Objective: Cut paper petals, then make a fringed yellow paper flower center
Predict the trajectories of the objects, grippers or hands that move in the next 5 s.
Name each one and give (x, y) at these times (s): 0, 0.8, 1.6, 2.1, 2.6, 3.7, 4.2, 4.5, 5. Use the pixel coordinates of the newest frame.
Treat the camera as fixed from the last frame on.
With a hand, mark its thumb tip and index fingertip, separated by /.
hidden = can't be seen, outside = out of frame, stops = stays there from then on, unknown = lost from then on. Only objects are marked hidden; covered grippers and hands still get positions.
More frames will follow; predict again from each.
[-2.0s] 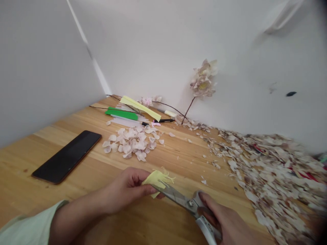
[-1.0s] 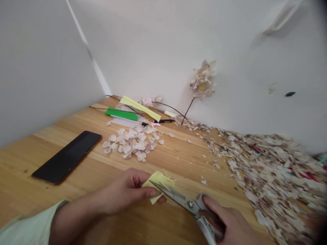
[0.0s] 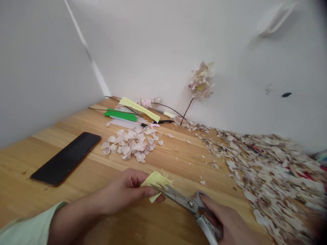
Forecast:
right hand: (205, 229)/(194, 209) (209, 234)/(195, 213) (211, 235)/(200, 222) (202, 233)/(197, 195) (201, 236)/(193, 195) (205, 239)/(196, 215) (203, 236)/(192, 199) (199, 236)/(193, 197) (207, 235)/(192, 211)

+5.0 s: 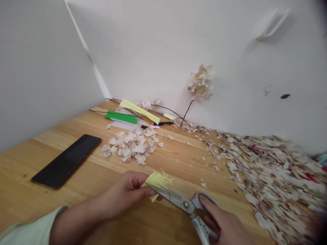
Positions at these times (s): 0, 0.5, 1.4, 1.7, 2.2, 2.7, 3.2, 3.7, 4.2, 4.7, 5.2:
right hand: (208, 239)/(193, 214) (209, 238)/(198, 222) (201, 237)/(194, 197) (204, 240)/(192, 198) (204, 236)/(194, 217) (204, 232)/(199, 219) (205, 236)/(194, 205) (201, 237)/(191, 197) (203, 239)/(190, 200) (206, 240)/(196, 220) (208, 238)/(201, 222)

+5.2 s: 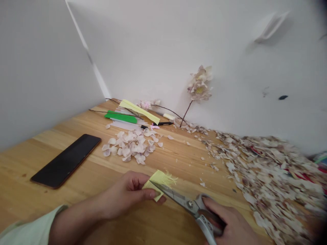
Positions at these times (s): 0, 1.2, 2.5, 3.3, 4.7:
right hand: (207, 237)/(200, 221) (203, 235)/(191, 203) (201, 234)/(194, 199) (205, 238)/(193, 212) (205, 231)/(196, 201)

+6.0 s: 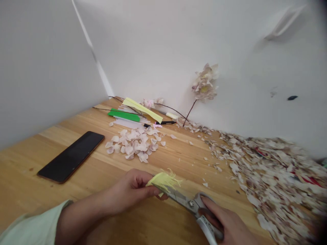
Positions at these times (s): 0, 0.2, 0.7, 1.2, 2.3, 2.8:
right hand: (204, 236)/(192, 201) (205, 235)/(192, 203) (208, 237)/(198, 222) (210, 234)/(200, 224) (207, 235)/(194, 205) (210, 235)/(201, 223)

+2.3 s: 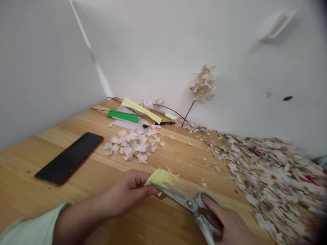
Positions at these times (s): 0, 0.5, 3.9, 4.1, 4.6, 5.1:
left hand: (161, 190)/(165, 200) (163, 192)/(166, 203) (164, 195)/(166, 201) (163, 196)/(165, 203) (160, 187)/(163, 194) (161, 191)/(165, 196)
right hand: (206, 235)/(193, 206) (209, 235)/(200, 224) (213, 237)/(202, 227) (212, 238)/(201, 224) (210, 235)/(198, 203) (211, 239)/(201, 218)

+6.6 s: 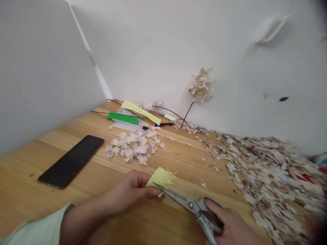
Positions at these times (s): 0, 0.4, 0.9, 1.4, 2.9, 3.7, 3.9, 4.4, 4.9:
fringed yellow paper piece: (160, 180) (161, 176) (159, 169) (162, 174) (162, 175) (162, 176) (162, 176) (162, 176) (159, 174)
left hand: (163, 192)/(164, 199) (161, 184)/(159, 195) (160, 178)/(161, 183) (159, 184)/(161, 188) (162, 186)/(161, 190) (162, 189)/(162, 193) (162, 190)/(162, 193) (163, 190)/(164, 194) (161, 185)/(161, 188)
right hand: (209, 241)/(203, 225) (207, 236)/(202, 219) (213, 236)/(201, 203) (202, 237)/(197, 204) (203, 236)/(207, 225) (206, 238)/(207, 227) (205, 238)/(206, 225) (206, 242)/(207, 228) (208, 237)/(201, 211)

